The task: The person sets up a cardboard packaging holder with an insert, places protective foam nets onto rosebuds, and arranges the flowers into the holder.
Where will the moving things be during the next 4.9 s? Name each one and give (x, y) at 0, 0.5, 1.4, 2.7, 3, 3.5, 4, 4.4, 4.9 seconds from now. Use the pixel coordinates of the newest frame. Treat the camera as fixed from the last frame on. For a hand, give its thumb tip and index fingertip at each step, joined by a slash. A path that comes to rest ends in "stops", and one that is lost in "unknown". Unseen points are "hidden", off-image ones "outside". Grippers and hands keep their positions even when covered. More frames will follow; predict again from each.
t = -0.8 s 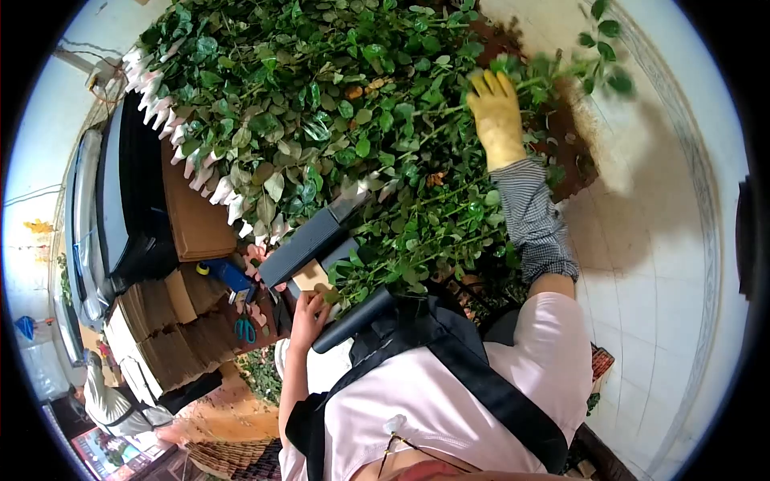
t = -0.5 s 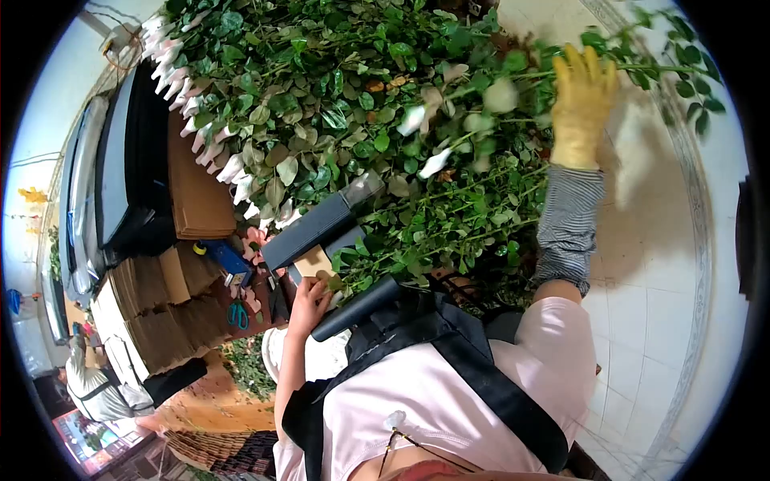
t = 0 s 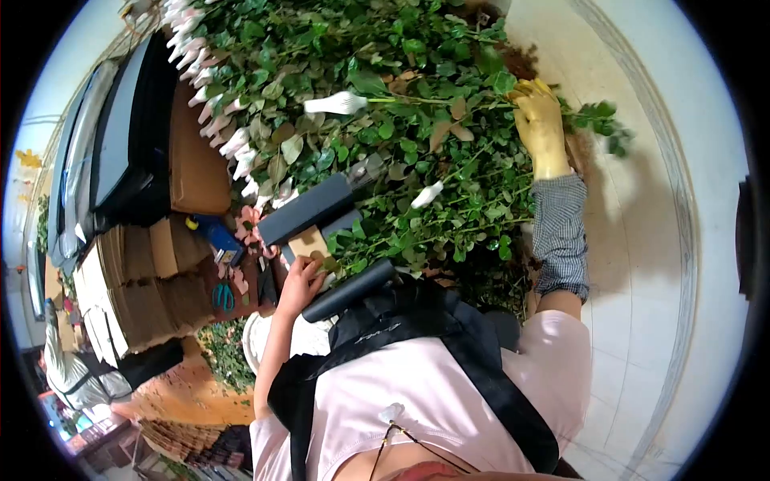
long-stemmed rose with white netted bud: (457, 103) (422, 218) (421, 223) hidden hidden hidden hidden hidden hidden
long-stemmed rose with white netted bud: (484, 152) (484, 152) (505, 130) hidden hidden hidden hidden hidden hidden
long-stemmed rose with white netted bud: hidden hidden hidden hidden hidden hidden hidden (453, 100) (433, 104)
left hand: (322, 277)/(319, 263) (318, 279)/(313, 273) (316, 275)/(312, 251) stops
right hand: (518, 104)/(510, 86) (418, 220)/(414, 220) (516, 109)/(523, 97) (411, 102)/(406, 89) (411, 113)/(406, 105) (485, 121)/(486, 119) (483, 103)/(478, 98) (518, 95)/(512, 85) (532, 109)/(525, 96)

